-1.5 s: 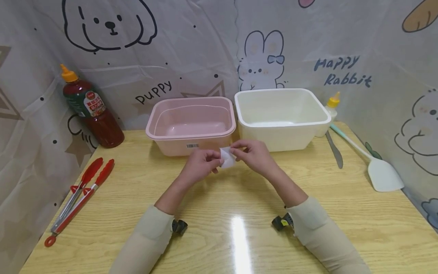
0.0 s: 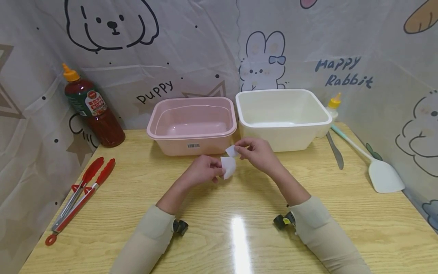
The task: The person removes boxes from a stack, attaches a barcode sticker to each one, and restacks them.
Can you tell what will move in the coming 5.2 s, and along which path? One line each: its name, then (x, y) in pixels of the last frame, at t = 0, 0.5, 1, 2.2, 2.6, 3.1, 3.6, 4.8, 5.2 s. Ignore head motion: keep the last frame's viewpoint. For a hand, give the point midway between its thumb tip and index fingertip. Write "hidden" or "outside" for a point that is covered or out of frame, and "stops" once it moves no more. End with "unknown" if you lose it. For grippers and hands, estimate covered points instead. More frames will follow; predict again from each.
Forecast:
barcode sticker: (232, 151) (234, 148) (233, 150) (251, 145) (265, 141) (274, 142) (284, 138) (286, 136) (287, 135)
white sticker backing paper: (228, 167) (228, 177) (228, 184) (228, 184) (228, 184) (228, 184) hidden hidden hidden
left hand: (224, 172) (221, 180) (225, 165) (247, 148) (257, 146) (269, 146) (279, 144) (281, 143) (285, 142)
right hand: (234, 147) (237, 145) (234, 147) (256, 142) (270, 141) (279, 142) (287, 139) (291, 136) (291, 136)

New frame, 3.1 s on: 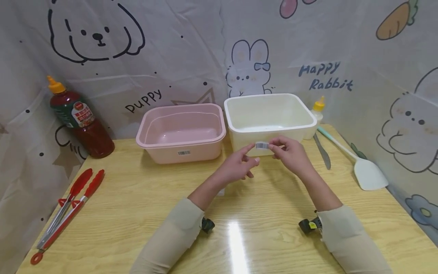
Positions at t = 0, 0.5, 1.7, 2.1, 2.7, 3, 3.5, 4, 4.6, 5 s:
barcode sticker: (262, 145) (271, 141) (273, 139) stops
left hand: (257, 149) (267, 147) (269, 146) (273, 145) (274, 145) (274, 144) (273, 145) (269, 147) stops
right hand: (267, 145) (275, 142) (278, 139) (279, 138) (278, 141) (275, 138) (274, 140) (275, 142) (272, 146) (276, 144)

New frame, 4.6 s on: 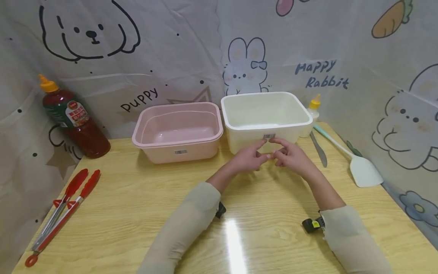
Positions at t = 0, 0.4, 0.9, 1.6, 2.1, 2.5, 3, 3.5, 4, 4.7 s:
left hand: (266, 146) (266, 144) (266, 141) (268, 142) (262, 140) (261, 145) (264, 143) (246, 133) (177, 110) (132, 119)
right hand: (269, 144) (273, 142) (272, 139) (269, 141) (274, 141) (271, 145) (265, 145) (265, 131) (283, 101) (296, 98)

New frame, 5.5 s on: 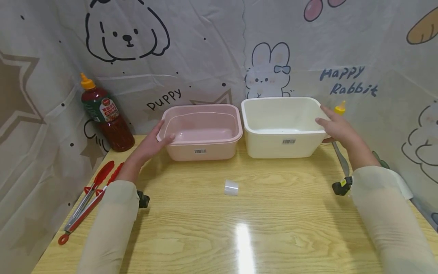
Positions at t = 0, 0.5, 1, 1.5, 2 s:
white plastic box: (285, 127) (285, 128) (292, 123) (296, 109) hidden
barcode sticker: (289, 142) (289, 142) (295, 137) (301, 123) hidden
right hand: (315, 111) (320, 112) (326, 106) (332, 90) unknown

